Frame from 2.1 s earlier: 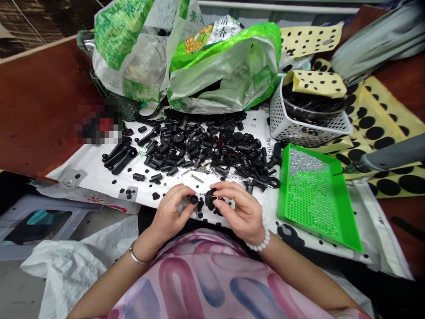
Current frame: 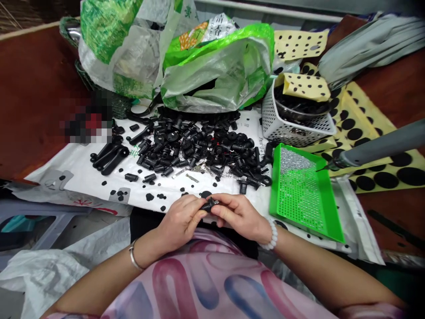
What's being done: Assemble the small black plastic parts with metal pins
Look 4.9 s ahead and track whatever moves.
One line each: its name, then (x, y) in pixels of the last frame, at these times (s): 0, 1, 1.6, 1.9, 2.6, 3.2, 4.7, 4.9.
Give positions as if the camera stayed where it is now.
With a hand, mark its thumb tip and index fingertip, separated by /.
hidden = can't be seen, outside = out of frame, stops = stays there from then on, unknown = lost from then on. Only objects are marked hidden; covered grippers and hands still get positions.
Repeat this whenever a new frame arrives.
black round plastic disc: (212, 205) (208, 198) (206, 200) (206, 189) hidden hidden hidden hidden
short black plastic tube: (206, 206) (201, 199) (199, 200) (201, 189) hidden hidden hidden hidden
black round plastic disc: hidden hidden hidden hidden hidden (226, 153) (179, 197) (183, 196)
metal pin: (193, 178) (193, 178) (193, 178) (193, 178) (193, 178) hidden (186, 189) (190, 191)
left hand: (204, 211)/(211, 204) (200, 205)/(203, 197) (200, 203)/(203, 202) (200, 194)/(203, 187) (191, 156)/(186, 137) (207, 177)/(207, 160) (174, 199)/(179, 189) (180, 199)/(181, 188)
right hand: (211, 208)/(205, 206) (209, 203)/(201, 189) (207, 212)/(199, 192) (204, 192)/(198, 185) (234, 132)/(233, 129) (222, 155)/(222, 151) (191, 187)/(188, 183) (196, 191)/(191, 190)

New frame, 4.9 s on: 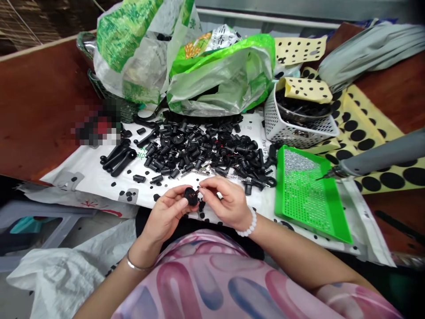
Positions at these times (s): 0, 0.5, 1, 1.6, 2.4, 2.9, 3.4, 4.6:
black round plastic disc: (191, 196) (195, 195) (197, 196) (199, 198) (199, 203) (198, 205) (199, 208) (200, 200)
short black plastic tube: (157, 179) (157, 179) (157, 179) (157, 179) (157, 179) (157, 179) (157, 179) (184, 194)
left hand: (188, 198)/(189, 188) (196, 204)/(193, 188) (196, 204)/(194, 190) (199, 205)/(199, 193) (191, 206)/(198, 201) (193, 206)/(200, 203) (195, 208)/(205, 206) (185, 200)/(185, 190)
right hand: (204, 190)/(199, 189) (208, 197)/(201, 195) (206, 200)/(200, 199) (209, 200)/(200, 201) (195, 216)/(196, 195) (194, 219)/(196, 195) (205, 209)/(200, 207) (208, 200)/(204, 198)

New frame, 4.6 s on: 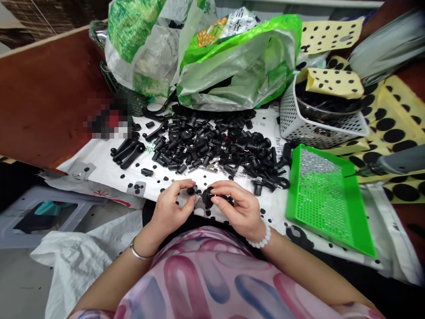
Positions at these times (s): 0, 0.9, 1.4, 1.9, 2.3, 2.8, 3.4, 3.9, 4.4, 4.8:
black round plastic disc: (207, 198) (211, 197) (212, 203) (214, 212) (216, 203) (218, 198) (225, 200) (220, 194) (191, 135) hidden
short black plastic tube: (191, 191) (201, 196) (203, 202) (207, 213) (207, 203) (211, 201) (217, 199) (215, 196) hidden hidden
left hand: (191, 197)/(192, 187) (204, 200)/(204, 192) (203, 205)/(210, 194) (209, 217)/(208, 226) (210, 208)/(215, 207) (213, 207)/(216, 208) (216, 204)/(222, 201) (213, 200)/(218, 193) (195, 139)/(191, 119) (211, 172)/(212, 164)
right hand: (215, 199)/(212, 196) (218, 197)/(216, 197) (216, 213)/(208, 193) (225, 220)/(208, 208) (222, 212)/(208, 195) (217, 209)/(221, 201) (221, 217)/(216, 187) (217, 196)/(217, 200) (254, 175)/(248, 164) (265, 177)/(259, 170)

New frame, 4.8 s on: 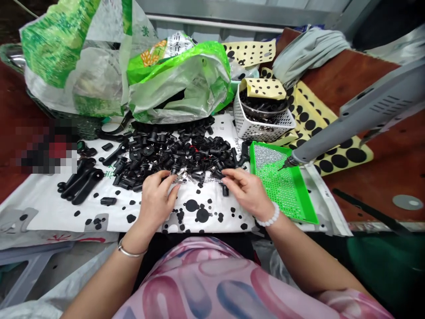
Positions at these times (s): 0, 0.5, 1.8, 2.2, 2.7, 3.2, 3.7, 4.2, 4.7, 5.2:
black round plastic disc: hidden hidden (200, 130) (199, 174) (200, 190) (203, 197) (198, 204) (194, 203) (188, 204) (183, 209)
metal pin: (179, 181) (157, 187) (226, 200) (224, 187) (212, 194) (209, 198) hidden hidden hidden hidden
left hand: (177, 186)/(177, 177) (155, 194)/(155, 187) (207, 133)/(203, 129) (196, 169)/(202, 167) (195, 193)/(198, 180) (202, 207)/(203, 189) (200, 211)/(203, 194) (186, 212)/(192, 196) (179, 207)/(186, 202) (177, 208)/(184, 205)
right hand: (224, 179)/(220, 174) (171, 182)/(170, 183) (231, 198)/(227, 196) (236, 188)/(233, 185) (220, 200)/(219, 197) (209, 202)/(208, 199) (204, 199)/(204, 199) (199, 202)/(199, 205) (189, 214)/(188, 199) (188, 209)/(184, 207)

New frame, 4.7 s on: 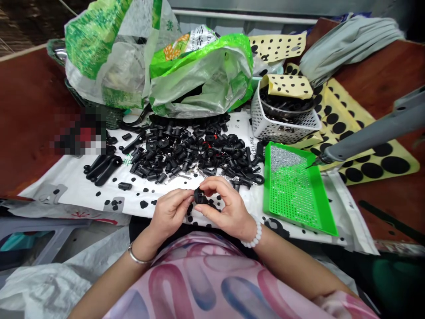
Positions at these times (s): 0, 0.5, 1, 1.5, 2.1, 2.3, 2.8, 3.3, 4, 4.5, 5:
short black plastic tube: (125, 186) (125, 186) (125, 186) (126, 184) (179, 205) (179, 210) (184, 216) (186, 218) (192, 213) (195, 209) (198, 209)
black round plastic disc: (199, 197) (194, 200) (199, 196) (196, 199) (188, 207) (191, 208) (193, 214) (195, 218) (199, 211) (202, 207) (204, 207)
left hand: (190, 198)/(197, 195) (188, 199)/(195, 197) (158, 192)/(160, 183) (134, 186)/(127, 187) (179, 211)/(185, 198) (179, 214)/(187, 201) (182, 215)/(193, 217) (186, 215)/(193, 214) (192, 212)/(198, 214) (195, 210)/(202, 208) (199, 213)/(202, 204)
right hand: (199, 206)/(200, 191) (199, 201)/(195, 198) (206, 197)/(202, 194) (203, 199)/(200, 196) (198, 209)/(189, 208) (198, 206)/(192, 206) (201, 210)/(194, 210) (204, 219)/(197, 217) (198, 225)/(194, 207) (199, 216)/(200, 203) (201, 196)/(205, 214)

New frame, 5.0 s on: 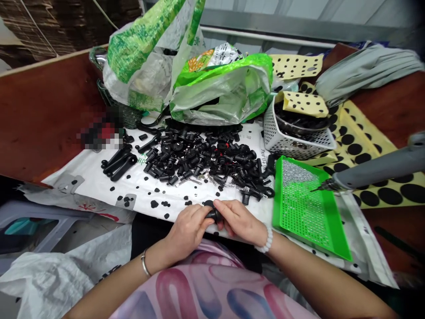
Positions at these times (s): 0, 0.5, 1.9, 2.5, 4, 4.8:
short black plastic tube: (210, 214) (213, 202) hidden hidden hidden hidden
metal pin: hidden hidden hidden (207, 186) hidden (261, 192)
left hand: (209, 219)/(213, 210) (207, 206)/(213, 198) (214, 178)/(212, 182) (201, 187)/(202, 186) (223, 147)/(221, 143) (228, 167)/(227, 156)
right hand: (214, 202)/(216, 221) (215, 193)/(214, 207) (236, 175)/(237, 177) (225, 176)/(226, 178) (236, 211)/(226, 203) (270, 196)/(266, 195)

